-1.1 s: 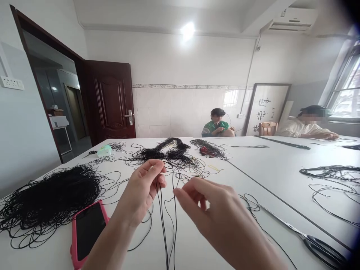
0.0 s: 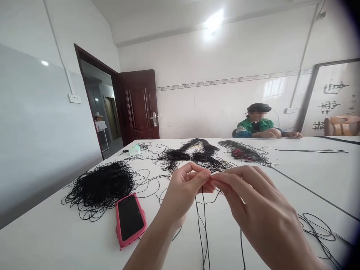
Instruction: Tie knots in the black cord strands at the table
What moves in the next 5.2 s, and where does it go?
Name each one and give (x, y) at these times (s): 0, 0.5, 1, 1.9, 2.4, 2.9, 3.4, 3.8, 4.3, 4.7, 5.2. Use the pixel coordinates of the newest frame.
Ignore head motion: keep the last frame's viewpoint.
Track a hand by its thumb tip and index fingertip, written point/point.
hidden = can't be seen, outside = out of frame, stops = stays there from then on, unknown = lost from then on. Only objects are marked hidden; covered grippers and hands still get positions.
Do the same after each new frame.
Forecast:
black cord strands: (203, 197) (206, 198) (203, 198) (234, 195) (239, 203) (246, 210) (210, 199) (211, 195) (208, 195) (221, 178) (223, 177)
left hand: (211, 168)/(208, 178) (211, 165)/(208, 176) (211, 165)/(205, 170) (235, 193)/(228, 198) (237, 204)/(234, 211) (250, 212)/(243, 217) (213, 165)/(219, 176) (207, 162)/(216, 174) (204, 162)/(209, 172) (222, 173)/(220, 181) (224, 177)/(222, 180)
right hand: (226, 182)/(215, 183) (222, 184)/(218, 190) (219, 188)/(213, 185) (243, 169)/(249, 179) (249, 162)/(254, 173) (252, 158)/(252, 167) (215, 189)/(221, 199) (213, 181)/(223, 198) (216, 184)/(223, 196) (226, 175)/(226, 186) (231, 178)/(226, 185)

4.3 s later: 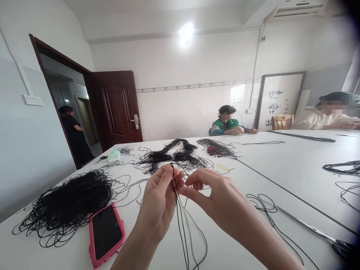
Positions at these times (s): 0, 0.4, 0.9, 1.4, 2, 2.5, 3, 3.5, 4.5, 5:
black cord strands: (177, 195) (188, 177) (189, 176) (190, 177) (191, 179) (192, 179) (194, 180) (188, 198) (199, 199) (197, 187)
left hand: (173, 164)/(177, 173) (188, 173)/(187, 180) (189, 176)/(189, 179) (193, 179)/(189, 186) (190, 177)/(188, 175) (193, 179)/(189, 187) (196, 180)/(192, 192) (183, 185)/(183, 193) (198, 183)/(197, 191) (196, 185)/(195, 192)
right hand: (184, 183)/(191, 193) (191, 174)/(192, 184) (195, 176)/(192, 183) (196, 172)/(194, 183) (196, 172)/(196, 183) (199, 172)/(199, 182) (203, 169)/(202, 180) (195, 178)/(183, 179) (202, 177)/(196, 182) (207, 182)/(202, 191)

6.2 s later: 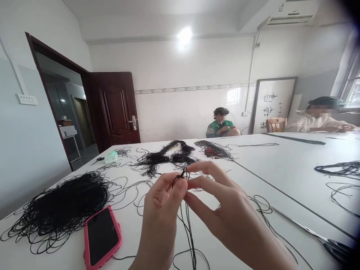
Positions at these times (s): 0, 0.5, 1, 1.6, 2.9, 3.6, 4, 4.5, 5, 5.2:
black cord strands: (186, 199) (187, 198) (197, 198) (202, 200) (204, 198) (194, 198) (194, 199) (194, 197) (191, 204) (190, 203)
left hand: (185, 175)/(187, 183) (184, 175)/(184, 182) (187, 187)/(190, 192) (200, 185)/(202, 193) (193, 184)/(200, 203) (191, 193)/(195, 194) (187, 190)/(195, 191) (187, 190)/(194, 196) (185, 185)/(187, 194) (187, 186)/(187, 197)
right hand: (189, 189)/(183, 193) (183, 195)/(179, 202) (196, 175)/(193, 190) (195, 175)/(199, 196) (202, 179)/(200, 190) (196, 180)/(195, 187) (196, 178)/(196, 187) (196, 174)/(198, 189) (200, 180)/(197, 190) (199, 183)/(198, 193)

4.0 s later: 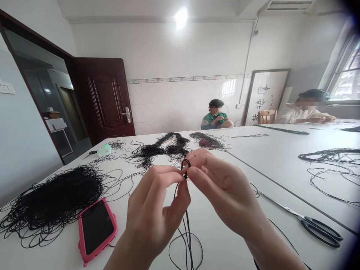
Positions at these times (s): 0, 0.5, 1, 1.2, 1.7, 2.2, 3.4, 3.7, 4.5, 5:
black cord strands: (186, 187) (186, 185) (183, 192) (182, 192) (187, 196) (183, 194) (145, 184) (184, 192) (190, 197) (185, 192)
left hand: (179, 180)/(187, 180) (179, 179)/(186, 185) (177, 174)/(179, 183) (179, 175)/(179, 186) (174, 178)/(177, 173) (172, 176)/(175, 181) (141, 167)/(142, 173) (177, 173)/(175, 181) (176, 172)/(176, 168) (184, 173)/(178, 181)
right hand: (188, 167)/(188, 176) (188, 163)/(191, 178) (192, 168)/(189, 179) (191, 171)/(190, 181) (194, 174)/(188, 178) (192, 169)/(190, 175) (294, 122)/(283, 140) (209, 168)/(238, 186) (195, 180)/(187, 180) (198, 174)/(188, 176)

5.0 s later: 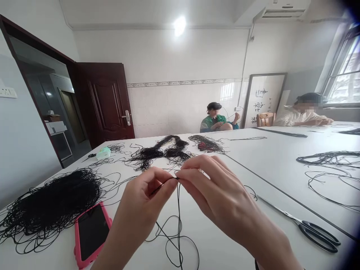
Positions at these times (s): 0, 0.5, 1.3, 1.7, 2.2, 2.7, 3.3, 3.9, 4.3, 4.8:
black cord strands: (178, 197) (194, 204) (188, 200) (188, 199) (188, 202) (191, 201) (185, 203) (170, 193) (176, 192) (175, 181)
left hand: (177, 178)/(172, 185) (171, 254)/(169, 264) (179, 187)/(191, 184) (181, 183)/(180, 194) (179, 186)/(185, 194) (178, 190)/(186, 196) (181, 192)/(176, 205) (165, 172)/(163, 185) (168, 175)/(158, 190) (152, 163)/(153, 167)
right hand: (190, 178)/(181, 180) (199, 165)/(192, 173) (186, 183)/(180, 179) (192, 183)/(195, 192) (191, 188)/(190, 193) (195, 188)/(193, 193) (200, 172)/(196, 184) (178, 206)/(167, 193) (174, 182)/(171, 185) (190, 172)/(185, 178)

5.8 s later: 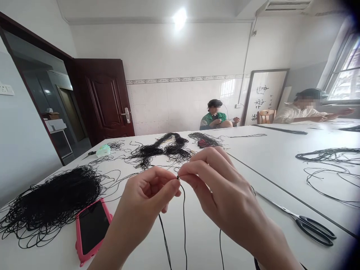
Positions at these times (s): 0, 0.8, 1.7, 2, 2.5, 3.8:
black cord strands: (183, 191) (187, 189) (175, 172) (177, 172) (170, 187) (143, 190)
left hand: (179, 178)/(178, 186) (187, 185)/(181, 197) (172, 169)/(170, 175) (173, 170)/(172, 177) (167, 165)/(171, 175) (143, 156)/(141, 159)
right hand: (191, 170)/(184, 180) (189, 165)/(185, 170) (177, 168)/(177, 183) (178, 167)/(180, 182) (180, 172)/(172, 169) unknown

